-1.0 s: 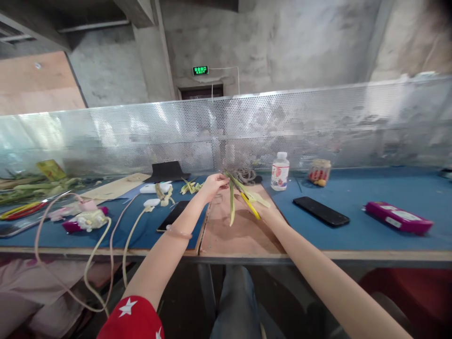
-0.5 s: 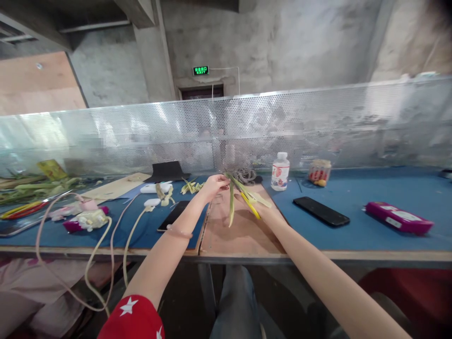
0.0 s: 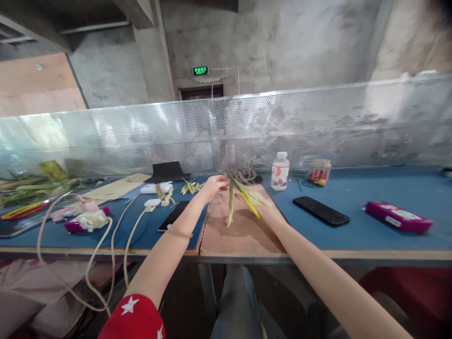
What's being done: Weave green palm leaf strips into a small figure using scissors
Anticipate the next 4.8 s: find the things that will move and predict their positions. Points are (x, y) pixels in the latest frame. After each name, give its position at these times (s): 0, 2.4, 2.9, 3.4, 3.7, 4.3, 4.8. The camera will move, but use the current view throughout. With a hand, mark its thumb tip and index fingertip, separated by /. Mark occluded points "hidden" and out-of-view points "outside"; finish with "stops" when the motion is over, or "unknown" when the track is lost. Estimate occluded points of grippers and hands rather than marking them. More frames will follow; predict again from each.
red and yellow scissors: (245, 199) (278, 191) stops
bunch of green palm leaf strips: (231, 197) (224, 203) (224, 206) (230, 206) (234, 209) (228, 200) (233, 200)
left hand: (231, 183)/(228, 183) (226, 187)/(224, 185) (220, 188)/(220, 185) (225, 189)/(223, 186) (230, 188)/(228, 187) (229, 189)/(227, 187) (233, 189)/(232, 187)
right hand: (237, 195)/(237, 195) (277, 194)/(282, 194) unknown

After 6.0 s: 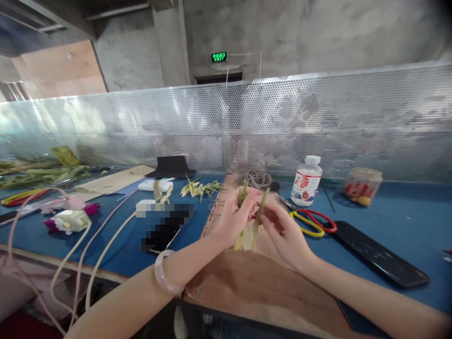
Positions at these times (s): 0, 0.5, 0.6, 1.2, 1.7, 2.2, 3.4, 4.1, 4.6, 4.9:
single green palm leaf strip: (261, 207) (267, 231) (267, 229) (261, 224) hidden hidden hidden hidden hidden hidden
left hand: (257, 193)/(261, 196) (266, 200)/(268, 202) (264, 197)/(269, 202) (260, 193)/(275, 211) (251, 187)/(250, 210) (274, 205)/(262, 216) (271, 209)/(261, 225) (273, 211)/(254, 226) (275, 211)/(260, 226) (276, 215)/(255, 227)
right hand: (261, 217)/(254, 206) (264, 217)/(254, 208) (264, 216)/(256, 209) (262, 216)/(255, 212) (249, 235)/(242, 218) (244, 251)/(242, 243) (245, 257)/(241, 253) (244, 257)/(240, 251) unknown

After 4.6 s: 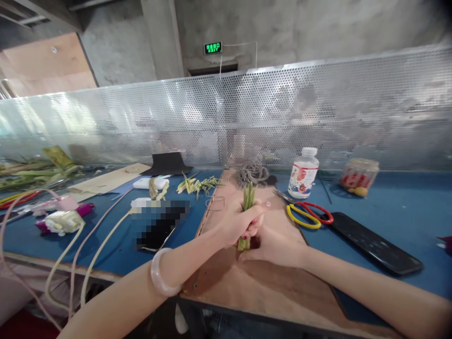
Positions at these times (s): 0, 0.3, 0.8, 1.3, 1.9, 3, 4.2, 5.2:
bunch of green palm leaf strips: (246, 216) (245, 218) (244, 218) (242, 213) (248, 204) (253, 211) (255, 210) (188, 181)
left hand: (270, 205)/(254, 221) (271, 209)/(250, 222) (268, 206)/(249, 222) (260, 195)/(245, 216) (260, 197)/(259, 201) (267, 200)/(264, 205) (261, 195)/(268, 196) (194, 166)/(195, 177)

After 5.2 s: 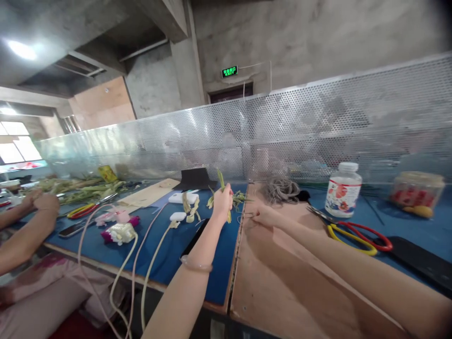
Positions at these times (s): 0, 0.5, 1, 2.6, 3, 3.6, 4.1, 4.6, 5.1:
red and yellow scissors: (349, 233) (349, 233) (349, 233) (343, 230) (334, 231) (310, 236) (312, 239) (312, 240) (321, 235)
bunch of green palm leaf strips: (225, 196) (242, 199) (238, 201) (246, 205) (245, 202) stops
thin piece of string: (246, 216) (254, 207) (258, 208) (270, 216) (265, 209) (261, 208) (257, 209) stops
left hand: (230, 182)/(231, 192) (257, 199)/(256, 203) (256, 202)/(254, 206) (265, 213)/(264, 216) (263, 210)/(260, 210) (261, 203)/(259, 204) (257, 200)/(256, 202) (260, 204)/(258, 206) (260, 206)/(255, 206)
right hand: (252, 218)/(260, 223) (261, 206)/(261, 206) (265, 202)/(262, 206) (328, 227)/(340, 227) unknown

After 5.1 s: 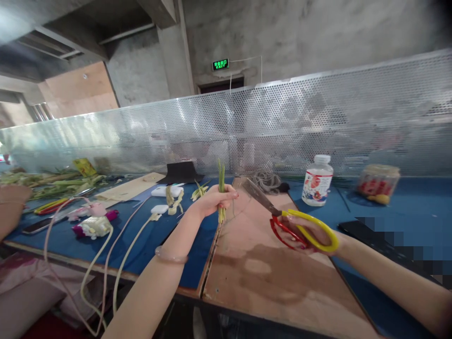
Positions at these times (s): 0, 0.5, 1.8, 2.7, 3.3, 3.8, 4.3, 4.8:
red and yellow scissors: (288, 221) (294, 222) (282, 233) (284, 232) (288, 232) (289, 231) (289, 233) (290, 236)
bunch of green palm leaf strips: (221, 192) (248, 204) (226, 187) (235, 193) (238, 194) (242, 197) (244, 198) (245, 200)
thin piece of string: (234, 202) (261, 225) hidden hidden hidden hidden hidden hidden
left hand: (237, 197)/(233, 197) (268, 219)/(265, 220) (243, 187)/(243, 194) (253, 197)/(250, 203) (257, 196)/(256, 205) (261, 199)/(257, 210) (264, 203)/(259, 212) (265, 203)/(262, 215)
right hand: (281, 219)/(287, 234) (274, 217)/(279, 219) (269, 225)/(273, 247) (267, 232)/(276, 229) (274, 225)/(282, 244) (275, 222)/(282, 248) (275, 224)/(284, 240) (274, 223)/(279, 242)

